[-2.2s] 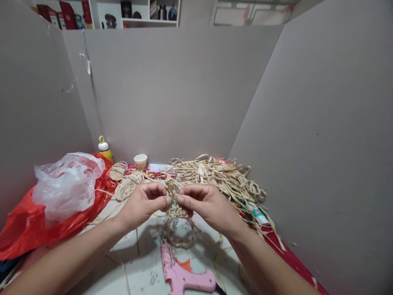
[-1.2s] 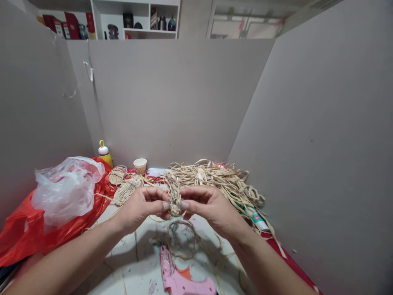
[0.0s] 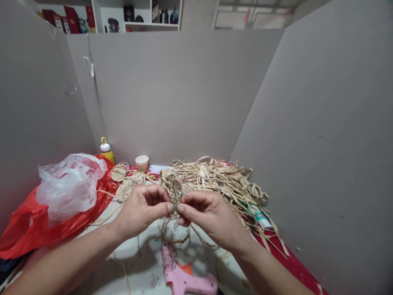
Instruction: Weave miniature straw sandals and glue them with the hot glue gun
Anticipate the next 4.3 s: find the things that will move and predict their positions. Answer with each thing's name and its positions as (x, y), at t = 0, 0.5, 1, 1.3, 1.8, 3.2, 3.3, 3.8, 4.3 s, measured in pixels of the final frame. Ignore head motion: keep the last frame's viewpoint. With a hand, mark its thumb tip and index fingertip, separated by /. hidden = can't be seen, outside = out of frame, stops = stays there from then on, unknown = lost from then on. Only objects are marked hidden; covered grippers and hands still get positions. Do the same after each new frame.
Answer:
braided straw sandal sole with trailing cord: (173, 190) (179, 192) (169, 205) (175, 203) (177, 215) (160, 181) (152, 174) (146, 168) (148, 172)
pink hot glue gun: (182, 277) (182, 277) (182, 277) (182, 277) (182, 277) (182, 277) (182, 277) (175, 280) (224, 230)
left hand: (178, 208)/(171, 208) (167, 192)/(170, 192) (162, 186)/(160, 185) (170, 194)/(168, 191) (170, 198)/(172, 192) (163, 181)/(161, 184) (159, 176)/(155, 178) (152, 174)/(149, 171) (153, 179)/(152, 177)
right hand: (174, 209)/(181, 218) (180, 201)/(185, 205) (177, 215)/(171, 203) (173, 210)/(172, 205) (177, 207)/(183, 216) (168, 203)/(169, 203) (179, 224)/(182, 225) (202, 292)/(188, 284) (206, 237)/(201, 232)

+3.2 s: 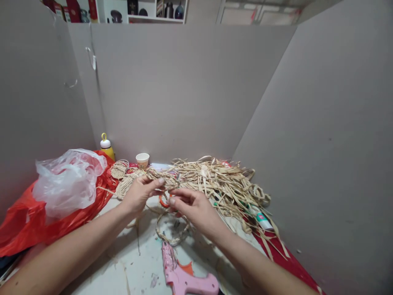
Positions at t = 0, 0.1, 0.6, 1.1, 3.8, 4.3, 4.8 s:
braided straw sandal sole with trailing cord: (162, 179) (154, 172) (148, 165) (150, 169) (173, 191) (171, 188) (170, 185)
pink hot glue gun: (182, 277) (182, 277) (176, 279) (230, 232) hidden (215, 226) (210, 252)
left hand: (166, 179)/(164, 182) (161, 174)/(157, 175) (154, 171)/(151, 168) (156, 176)/(154, 175) (175, 195)/(171, 197) (174, 192)/(173, 191) (172, 188)/(171, 187)
right hand: (171, 201)/(172, 201) (182, 223)/(185, 224) (203, 291)/(188, 283) (211, 237)/(204, 232) unknown

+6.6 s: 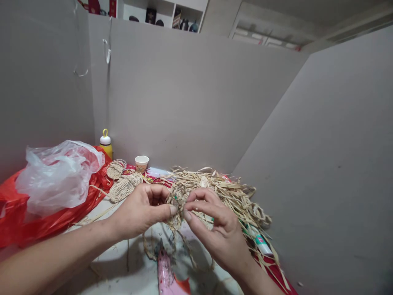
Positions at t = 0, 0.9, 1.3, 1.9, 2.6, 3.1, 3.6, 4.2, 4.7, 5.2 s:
braided straw sandal sole with trailing cord: (177, 205) (176, 205) (175, 202) (173, 198) (177, 207) (177, 209) (178, 210) (171, 191) (182, 193) (181, 212)
left hand: (179, 211)/(171, 213) (179, 209)/(171, 210) (178, 205)/(172, 206) (181, 206)/(175, 202) (183, 213)/(171, 210) (182, 215)/(169, 211) (186, 220)/(173, 215) (177, 195)/(173, 190) (175, 194)/(174, 189) (184, 211)/(181, 215)
right hand: (186, 210)/(183, 217) (183, 205)/(178, 212) (186, 205)/(183, 208) (184, 209)/(185, 213) (182, 212)/(186, 218) (183, 211)/(187, 218) (179, 212)/(186, 220) (187, 201)/(184, 191) (187, 207)/(186, 206) (194, 221)/(192, 220)

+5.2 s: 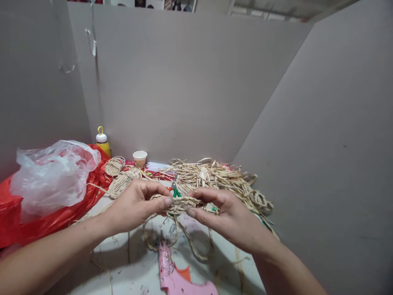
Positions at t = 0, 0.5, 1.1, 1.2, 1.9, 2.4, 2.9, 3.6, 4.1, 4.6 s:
braided straw sandal sole with trailing cord: (176, 204) (172, 218) (174, 216) (172, 214) (170, 212) (162, 208) (152, 193) (168, 213) (166, 228) (169, 215)
left hand: (177, 203)/(176, 207) (173, 190)/(174, 206) (179, 214)/(171, 203) (178, 210)/(171, 200) (172, 208)/(172, 201) (169, 195)/(165, 191) (160, 180)/(158, 174) (172, 195)/(170, 194) (175, 202)/(170, 202) (168, 188)/(163, 191)
right hand: (189, 211)/(187, 211) (187, 214)/(181, 217) (180, 221)/(172, 201) (180, 219)/(172, 198) (184, 211)/(181, 208) (198, 201)/(203, 181) (303, 157)/(354, 137) (180, 199)/(182, 200) (175, 206)/(177, 208) (189, 190)/(188, 183)

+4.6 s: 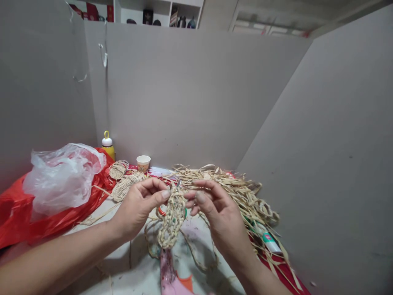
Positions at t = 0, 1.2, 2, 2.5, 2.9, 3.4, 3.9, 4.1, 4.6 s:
braided straw sandal sole with trailing cord: (172, 219) (182, 213) (177, 218) (182, 210) (181, 209) (181, 215) (179, 224) (181, 223) (176, 215)
left hand: (172, 193)/(167, 195) (180, 207)/(176, 209) (178, 210)/(177, 214) (182, 213)/(174, 208) (179, 212)/(171, 206) (170, 219)/(170, 211) (180, 229)/(179, 217) (185, 235)/(178, 223) (182, 218)/(176, 217)
right hand: (192, 195)/(191, 189) (183, 211)/(186, 208) (179, 212)/(184, 212) (185, 203)/(187, 198) (205, 197)/(194, 193) (196, 209)/(187, 188) (190, 219)/(175, 218) (191, 222)/(176, 215) (192, 217)/(190, 225)

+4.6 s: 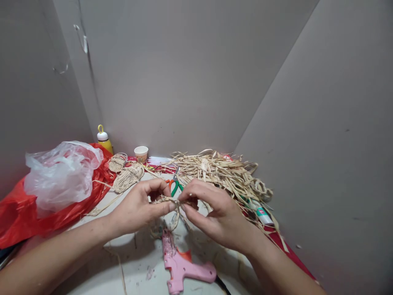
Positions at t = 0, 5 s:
braided straw sandal sole with trailing cord: (170, 202) (157, 199)
left hand: (176, 205)/(171, 204) (165, 199)/(161, 193)
right hand: (185, 203)/(182, 210) (207, 254)/(199, 240)

